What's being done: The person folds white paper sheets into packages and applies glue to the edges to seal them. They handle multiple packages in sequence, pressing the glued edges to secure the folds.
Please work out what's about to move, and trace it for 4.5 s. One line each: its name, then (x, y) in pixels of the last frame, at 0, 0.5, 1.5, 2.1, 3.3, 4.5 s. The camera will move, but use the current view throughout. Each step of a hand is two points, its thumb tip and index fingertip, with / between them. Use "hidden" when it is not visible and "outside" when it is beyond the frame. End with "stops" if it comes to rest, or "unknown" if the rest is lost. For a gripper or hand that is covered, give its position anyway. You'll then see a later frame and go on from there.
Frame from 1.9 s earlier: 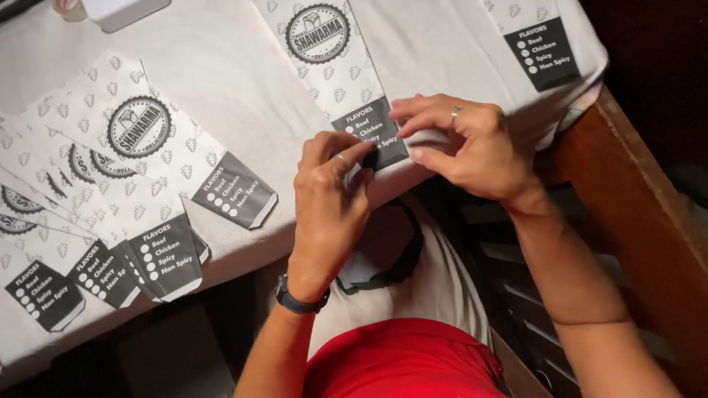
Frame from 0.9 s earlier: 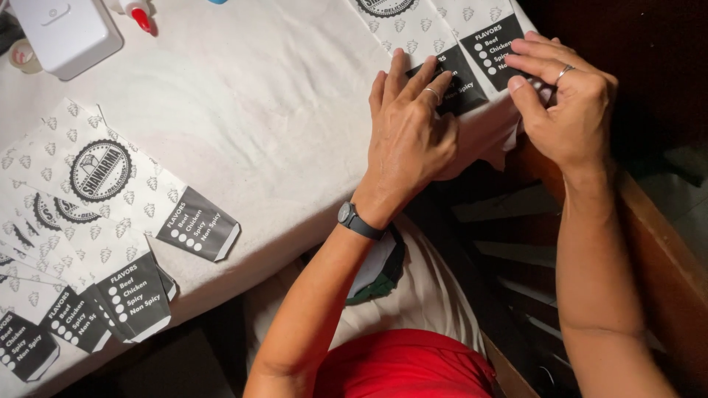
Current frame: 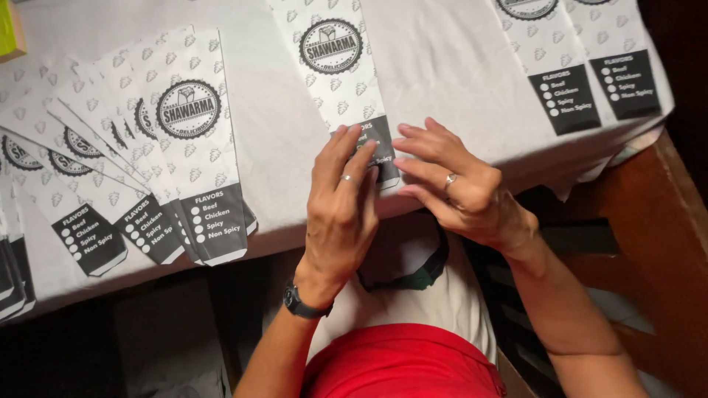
shawarma paper wrapper: (341, 82) (345, 86) (463, 50) (486, 51) stops
shawarma paper wrapper: (196, 144) (196, 144) (196, 144) (196, 144) (353, 83) (362, 78)
left hand: (366, 169)/(373, 142) (374, 194)/(372, 186) (482, 156)/(491, 119) (353, 161)/(356, 125) (385, 192)/(375, 176) (377, 183)/(380, 149)
right hand: (403, 187)/(397, 165) (393, 188)/(395, 179) (568, 119)/(565, 105) (584, 121)/(580, 113) (398, 190)/(401, 168) (477, 149)/(449, 138)

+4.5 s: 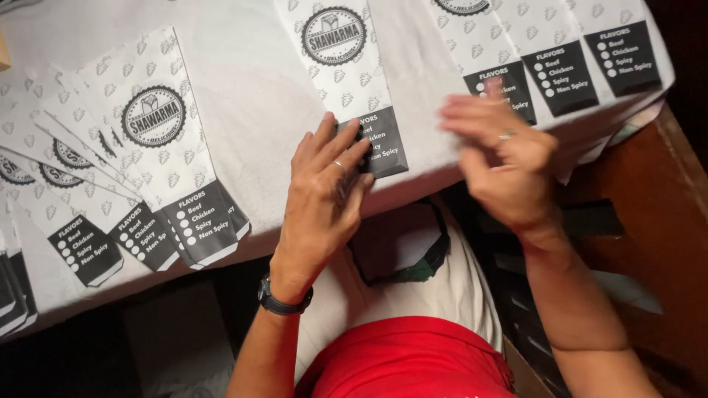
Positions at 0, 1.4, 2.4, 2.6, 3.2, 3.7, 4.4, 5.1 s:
shawarma paper wrapper: (345, 70) (420, 48) stops
shawarma paper wrapper: (168, 148) (283, 101) (300, 90) (302, 89) (307, 87) (360, 68) (369, 66) (369, 66)
shawarma paper wrapper: hidden (185, 144) (185, 144) (185, 144) (185, 144) (185, 144) (217, 130) (248, 117)
left hand: (368, 178)/(368, 142) (309, 187)/(318, 134) (334, 186)/(332, 179) (324, 194)/(333, 179) (324, 193)/(333, 150) (375, 176)/(388, 134) (327, 81)/(320, 99) (310, 87)/(311, 112)
right hand: (468, 137)/(438, 127) (417, 150)/(408, 139) (356, 180)/(363, 180) (362, 181)/(361, 176) (369, 174)/(361, 171) (447, 140)/(443, 130) (292, 226)/(293, 227) (313, 219)/(295, 202)

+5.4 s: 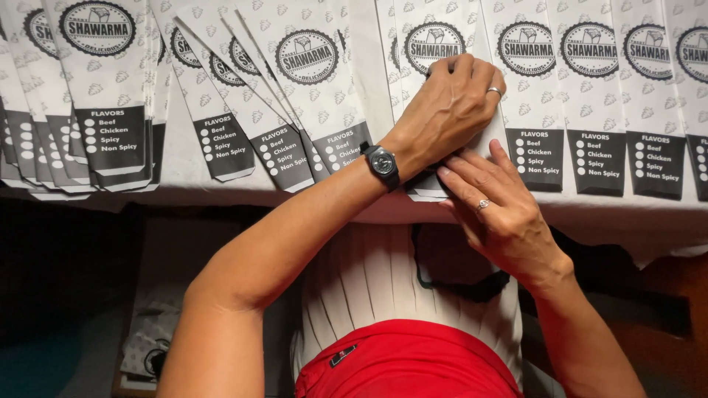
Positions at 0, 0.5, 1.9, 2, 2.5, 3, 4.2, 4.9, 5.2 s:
shawarma paper wrapper: (438, 84) (437, 77) (425, 75) (425, 75) (425, 69) (430, 65) (470, 46) (490, 56) (488, 55)
shawarma paper wrapper: (395, 88) (393, 83) (393, 96) (392, 95) (391, 82) (391, 59) (399, 54) stops
left hand: (479, 80)/(485, 75) (489, 93)/(494, 77) (488, 83)/(505, 82) (489, 82)/(507, 79) (482, 56)/(494, 60) (397, 98)/(400, 75) (474, 160)/(470, 150) (472, 162)/(470, 163) (454, 165)/(477, 152)
right hand: (450, 196)/(442, 175) (449, 197)/(441, 177) (447, 175)/(434, 165) (446, 176)/(436, 167) (450, 173)/(436, 163) (456, 167)/(447, 159) (485, 189)/(498, 157) (494, 167)/(501, 165) (520, 167)/(511, 159)

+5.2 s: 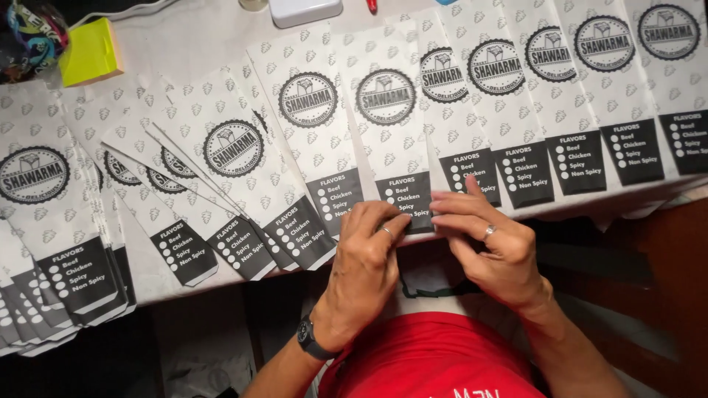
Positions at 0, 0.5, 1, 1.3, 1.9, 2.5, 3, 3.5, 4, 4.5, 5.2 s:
shawarma paper wrapper: (317, 130) (317, 130) (317, 130) (335, 136) (342, 139) (341, 142) stops
shawarma paper wrapper: (254, 175) (254, 175) (254, 175) (254, 175) (254, 175) (254, 175) (291, 147) (290, 152) stops
shawarma paper wrapper: hidden hidden hidden hidden hidden hidden (238, 167) (229, 175) (117, 213) stops
fanned pile of shawarma wrappers: (194, 191) (194, 191) (194, 191) (194, 191) (194, 191) (194, 191) (194, 191) (186, 195) (94, 215) stops
left hand: (390, 230)/(407, 216) (416, 226)/(425, 200) (386, 230)/(391, 211) (389, 244)/(374, 219) (371, 248)/(366, 240) (350, 236)/(359, 230) (325, 232)/(332, 199) (283, 224)/(259, 195) (290, 251)/(285, 232) (314, 271)/(303, 251) (304, 250)/(310, 244)
right hand: (447, 224)/(435, 224) (476, 214)/(474, 209) (478, 214)/(476, 205) (417, 230)/(416, 219) (387, 248)/(384, 233) (383, 231)/(382, 230) (383, 240)/(366, 228) (359, 258)/(324, 242) (349, 257)/(327, 245) (332, 261)/(328, 246) (335, 241)/(335, 244)

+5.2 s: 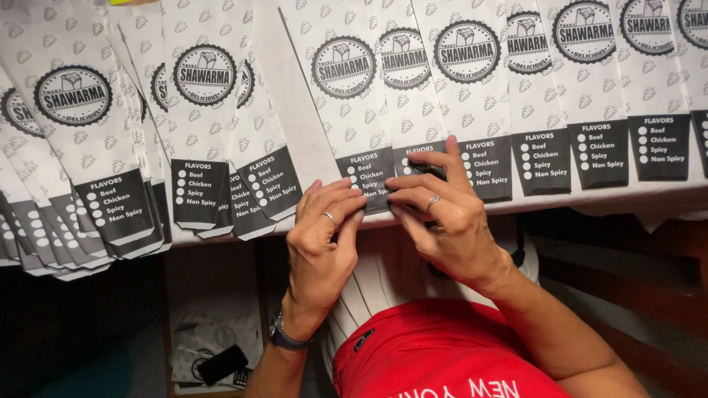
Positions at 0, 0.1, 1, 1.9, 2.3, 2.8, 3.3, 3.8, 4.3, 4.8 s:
shawarma paper wrapper: (351, 104) (351, 103) (358, 105) (365, 109) stops
shawarma paper wrapper: (254, 122) (254, 122) (253, 124) (301, 124) stops
shawarma paper wrapper: (202, 111) (202, 111) (202, 111) (202, 111) (202, 111) (202, 111) (217, 133) (129, 130) (192, 125) (239, 128)
fanned pile of shawarma wrappers: (160, 119) (160, 119) (160, 119) (160, 119) (160, 119) (160, 119) (162, 148) (101, 142) (108, 159) (108, 159)
left hand: (356, 207)/(365, 200) (355, 206)/(370, 197) (279, 199)/(288, 174) (312, 226)/(308, 219) (310, 223)/(307, 218) (260, 215)/(282, 206) (244, 189)/(203, 161) (165, 185)/(139, 174) (188, 176)/(162, 181) (275, 195)/(257, 177)
right hand: (393, 200)/(394, 203) (396, 202)/(391, 200) (383, 221)/(370, 201) (344, 228)/(333, 209) (337, 223)/(332, 223) (333, 211)/(329, 214) (330, 221)/(326, 224) (338, 219)/(320, 222) (355, 221)/(317, 225) (350, 225)/(312, 218)

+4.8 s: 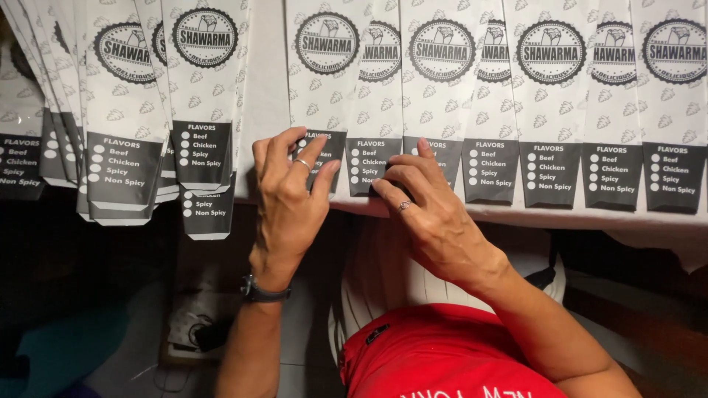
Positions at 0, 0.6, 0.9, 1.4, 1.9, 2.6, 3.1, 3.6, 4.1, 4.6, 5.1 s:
shawarma paper wrapper: (204, 74) (204, 74) (204, 74) (204, 74) (141, 72) (252, 84) (254, 83) (259, 82) (257, 83) (258, 76) (258, 76)
left hand: (335, 157)/(322, 135) (307, 195)/(304, 183) (306, 191)/(304, 186) (243, 163)/(253, 151) (159, 122)/(159, 100) (269, 161)/(276, 135) (252, 193)/(249, 182) (245, 179)/(245, 184) (238, 187)/(238, 160) (290, 183)/(288, 178) (618, 124)/(656, 101)
right hand: (410, 197)/(376, 182) (321, 194)/(327, 189) (326, 195)/(329, 195) (334, 184)/(334, 188) (337, 184)/(334, 190) (340, 186)/(319, 185) (258, 200)/(267, 186) (276, 177)/(277, 185) (297, 158)/(296, 154) unknown

